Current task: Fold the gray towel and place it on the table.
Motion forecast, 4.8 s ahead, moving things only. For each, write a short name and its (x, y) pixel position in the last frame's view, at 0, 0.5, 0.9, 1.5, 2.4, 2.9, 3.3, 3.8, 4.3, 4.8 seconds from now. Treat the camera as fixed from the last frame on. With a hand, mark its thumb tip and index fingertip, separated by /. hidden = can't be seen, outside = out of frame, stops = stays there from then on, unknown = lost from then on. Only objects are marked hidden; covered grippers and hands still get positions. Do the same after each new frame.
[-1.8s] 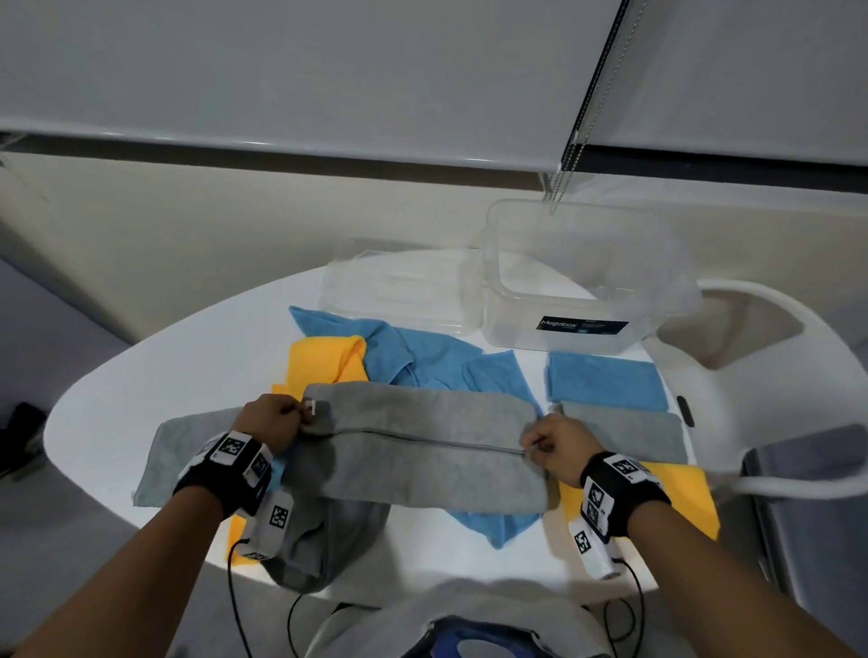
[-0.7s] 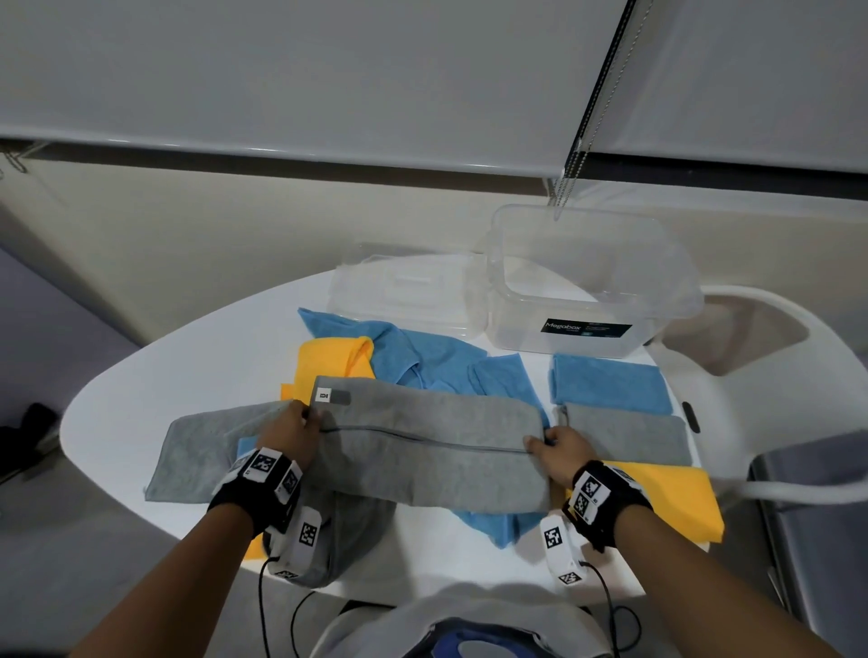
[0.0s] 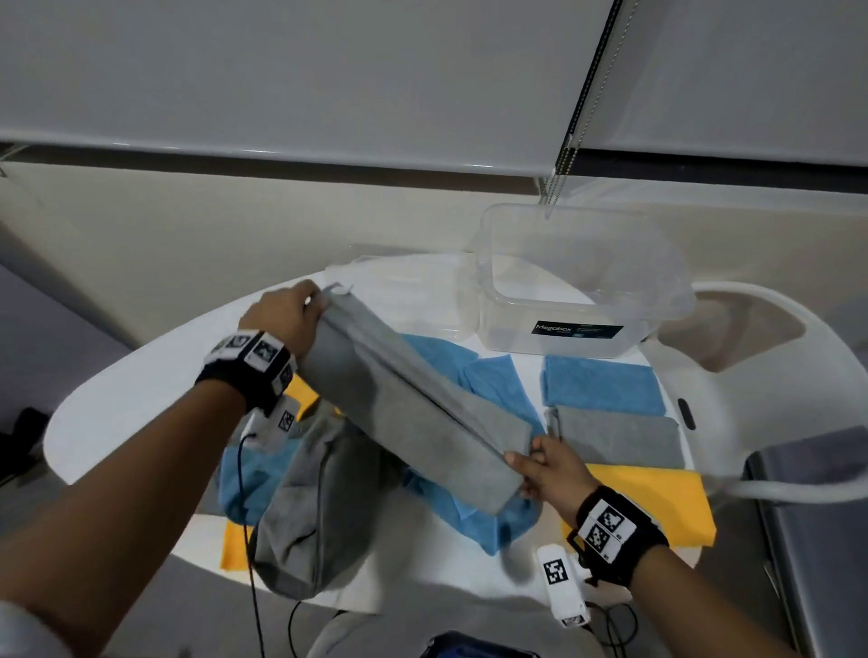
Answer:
gray towel with white tag: (414, 400) (441, 416) (433, 414) (439, 410) (445, 414) (443, 421) (442, 418) (447, 440) (437, 418) (440, 418)
left hand: (325, 295)/(314, 301) (395, 356)/(389, 347) (408, 475)/(395, 465) (465, 522)/(449, 493) (476, 531)/(475, 505) (408, 541)/(432, 503) (435, 520)/(441, 509) (417, 531)/(419, 518) (393, 475)/(401, 473) (417, 492)/(405, 462)
right hand: (507, 453)/(517, 455) (517, 498)/(524, 509) (506, 456)/(518, 436) (501, 502)/(488, 477) (502, 512)/(490, 503) (554, 492)/(513, 477) (534, 491)/(519, 483) (536, 507)/(521, 509) (496, 442)/(492, 434) (513, 468)/(492, 439)

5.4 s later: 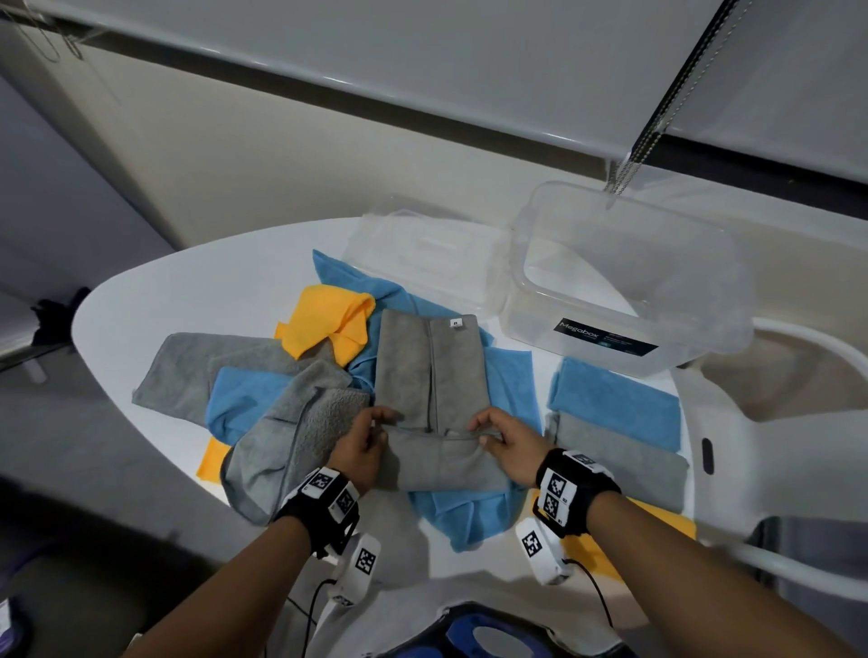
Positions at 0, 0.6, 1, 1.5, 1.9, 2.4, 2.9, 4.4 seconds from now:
left hand: (378, 437)/(398, 419) (384, 435)/(392, 428) (390, 438)/(392, 411) (381, 433)/(388, 413) (379, 435)/(384, 408) (421, 496)/(411, 433) (377, 467)/(407, 424) (384, 427)/(368, 409)
right hand: (480, 437)/(469, 431) (464, 440)/(454, 425) (467, 435)/(473, 403) (484, 442)/(484, 412) (483, 441)/(477, 404) (457, 484)/(447, 427) (479, 470)/(455, 430) (487, 415)/(490, 395)

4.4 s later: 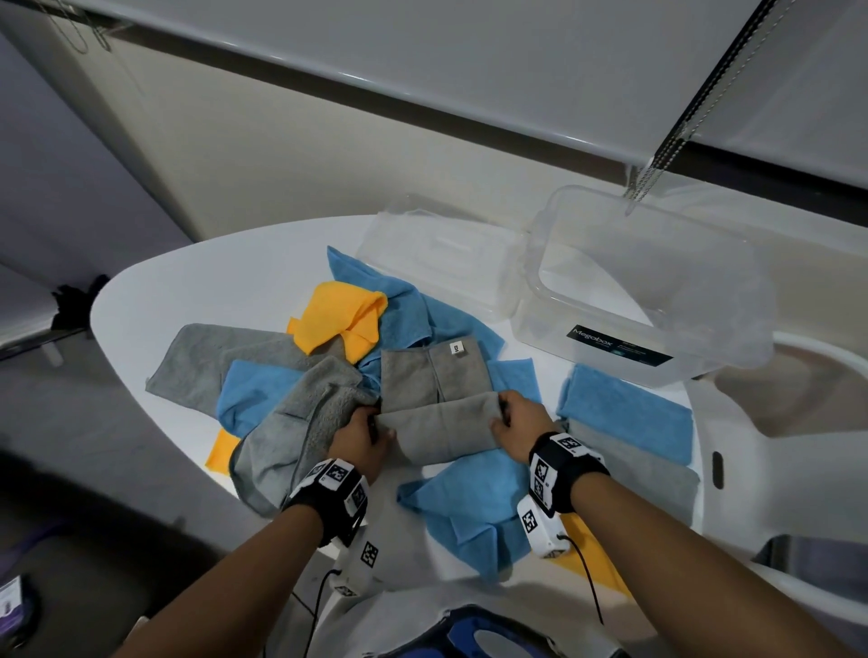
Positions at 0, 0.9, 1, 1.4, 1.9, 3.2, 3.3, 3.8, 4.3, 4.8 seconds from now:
gray towel with white tag: (438, 403) (449, 446) (449, 448) (447, 448) (448, 425) (442, 418) (445, 415) (442, 413) (441, 411) (441, 421)
left hand: (392, 426)/(376, 407) (401, 448)/(382, 434) (399, 445)/(380, 437) (376, 484)/(403, 457) (387, 444)/(395, 433) (424, 439)/(425, 405) (446, 447)/(439, 403) (434, 449)/(417, 404) (426, 404)/(417, 384) (415, 424)/(398, 395)
right hand: (495, 419)/(499, 399) (500, 466)/(514, 441) (501, 469)/(511, 446) (520, 483)/(483, 447) (510, 433)/(512, 427) (465, 437)/(455, 395) (455, 441)/(447, 394) (456, 441)/(458, 391) (472, 418)/(469, 380) (471, 431)/(471, 396)

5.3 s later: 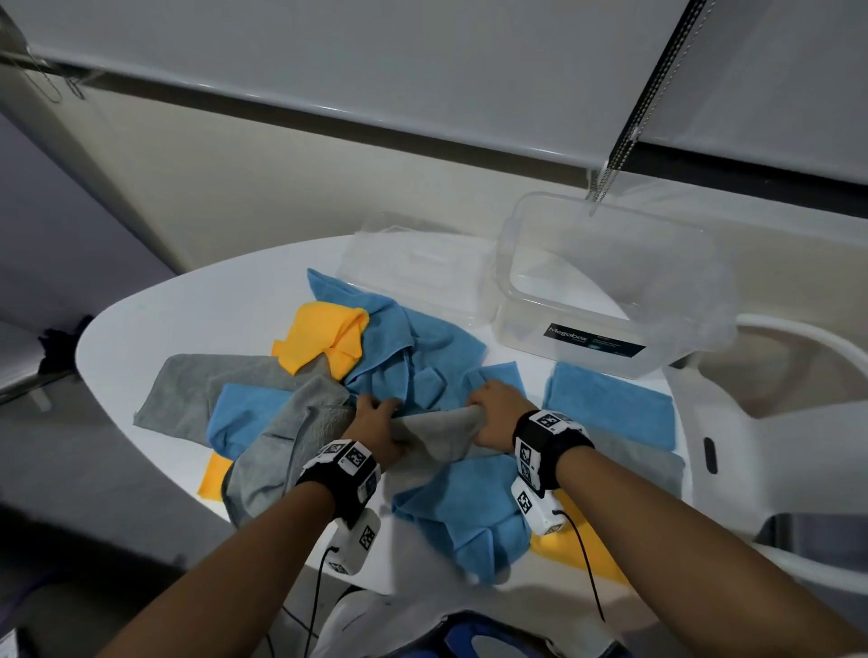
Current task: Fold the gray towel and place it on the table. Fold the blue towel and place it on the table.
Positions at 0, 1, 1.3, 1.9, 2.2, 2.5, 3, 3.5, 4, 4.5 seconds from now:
gray towel with white tag: (437, 433) (588, 427) (672, 458) (702, 468) (712, 466) (696, 462) (661, 454) (604, 466) stops
blue towel with white tag: (468, 494) (468, 494) (468, 494) (468, 494) (468, 494) (468, 494) (468, 494) (483, 484) (451, 478) (445, 414)
left hand: (410, 443)/(398, 400) (506, 402)/(494, 385) (558, 409)/(552, 383) (572, 430)/(568, 399) (605, 459)/(609, 420) (603, 466)/(594, 426) (572, 458)/(582, 415) (463, 489)/(469, 448) (443, 474)/(428, 462) (451, 378)/(445, 364)
right hand: (474, 434)/(469, 428) (588, 423)/(600, 397) (669, 457)/(675, 431) (682, 476)/(699, 444) (651, 486)/(645, 441) (644, 488)/(635, 443) (639, 486)/(626, 443) (507, 488)/(502, 452) (457, 441)/(466, 444) (493, 312)/(501, 324)

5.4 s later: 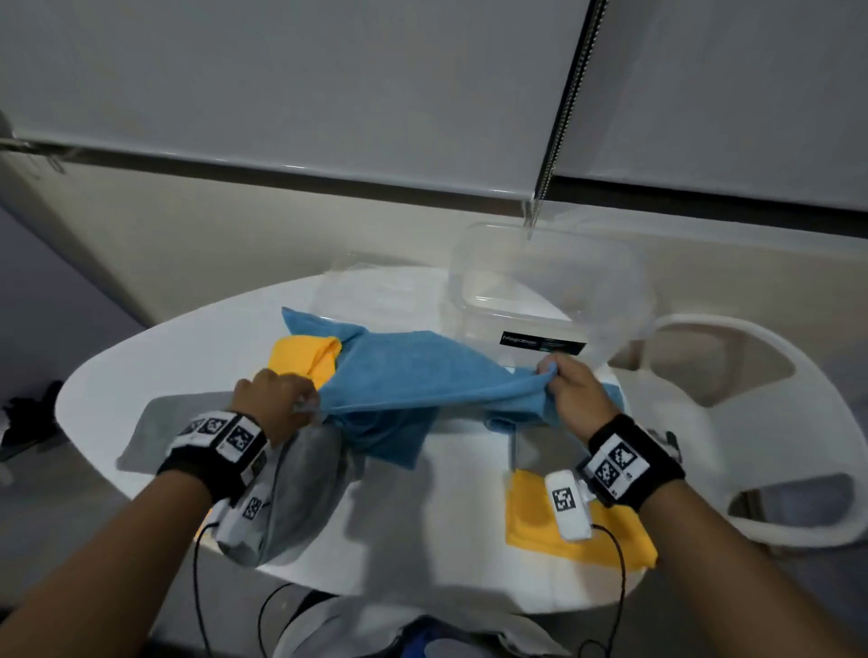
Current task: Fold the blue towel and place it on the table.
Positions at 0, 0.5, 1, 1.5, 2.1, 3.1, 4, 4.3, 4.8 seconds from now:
blue towel with white tag: (427, 380) (409, 389) (414, 268) (389, 416) (387, 416) (387, 414) (389, 428) (389, 429) (381, 434)
left hand: (312, 411)/(312, 402) (269, 329)/(268, 349) (265, 180)/(274, 192) (289, 428)/(282, 447) (285, 409)/(278, 422) (293, 432)/(281, 429) (339, 359)/(358, 336) (338, 354)/(345, 350) (296, 367)/(305, 366)
right hand: (548, 381)/(543, 382) (517, 386)/(512, 400) (571, 250)/(554, 248) (494, 463)/(497, 478) (495, 457)/(504, 465) (466, 495)/(464, 479) (481, 412)/(481, 379) (481, 415)/(481, 379) (495, 408)/(488, 404)

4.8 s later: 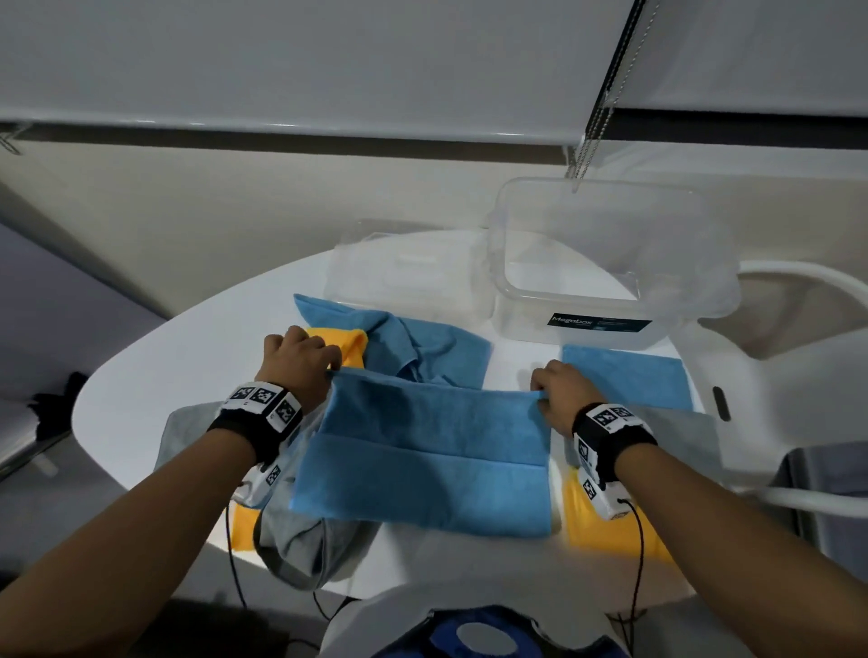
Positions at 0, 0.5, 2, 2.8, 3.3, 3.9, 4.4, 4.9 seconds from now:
blue towel with white tag: (431, 454) (424, 465) (428, 480) (427, 477) (428, 482) (427, 486) (426, 486) (441, 463)
left hand: (322, 374)/(332, 371) (305, 438)/(323, 432) (293, 497)/(290, 488) (334, 417)/(320, 415) (327, 424)/(313, 436) (314, 439)/(300, 451) (331, 436)/(317, 440) (368, 388)/(365, 378)
right hand: (546, 399)/(537, 393) (543, 458)/(528, 452) (566, 566)/(558, 570) (531, 529)/(506, 489) (528, 489)/(522, 467) (547, 499)/(535, 503) (495, 521)/(481, 476) (516, 497)/(511, 480)

